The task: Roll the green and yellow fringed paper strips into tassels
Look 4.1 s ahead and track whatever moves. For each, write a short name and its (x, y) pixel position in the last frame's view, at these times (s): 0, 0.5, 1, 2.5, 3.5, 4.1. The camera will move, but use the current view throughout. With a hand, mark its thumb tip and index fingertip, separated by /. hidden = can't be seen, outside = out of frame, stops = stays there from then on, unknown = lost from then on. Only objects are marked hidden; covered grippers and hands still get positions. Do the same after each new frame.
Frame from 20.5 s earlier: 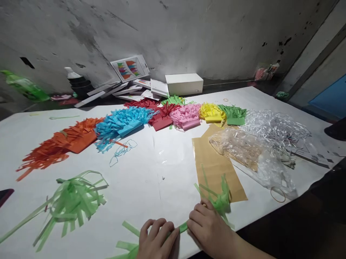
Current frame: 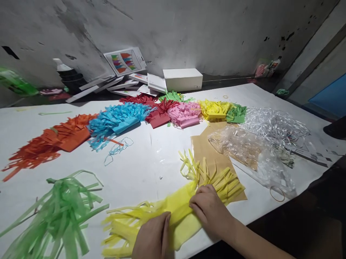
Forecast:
left hand: (169, 223)/(168, 217) (164, 203)/(164, 215) (167, 217)/(175, 212) (168, 219)/(173, 220) (169, 215)/(174, 217) (170, 215)/(173, 218)
right hand: (191, 201)/(192, 209) (189, 194)/(183, 192) (183, 213)/(178, 209) (203, 197)/(199, 199) (185, 211)/(188, 217) (195, 206)/(192, 214)

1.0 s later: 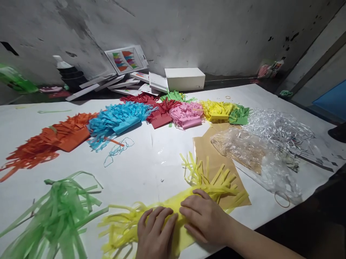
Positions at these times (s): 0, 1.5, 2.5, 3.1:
yellow fringed paper strip: (179, 214) (187, 217) (180, 220) (184, 219)
left hand: (169, 222)/(177, 217) (170, 225)/(175, 226) stops
right hand: (186, 219)/(181, 215) (206, 202)/(202, 204) (187, 216)/(190, 222) (198, 212)/(195, 219)

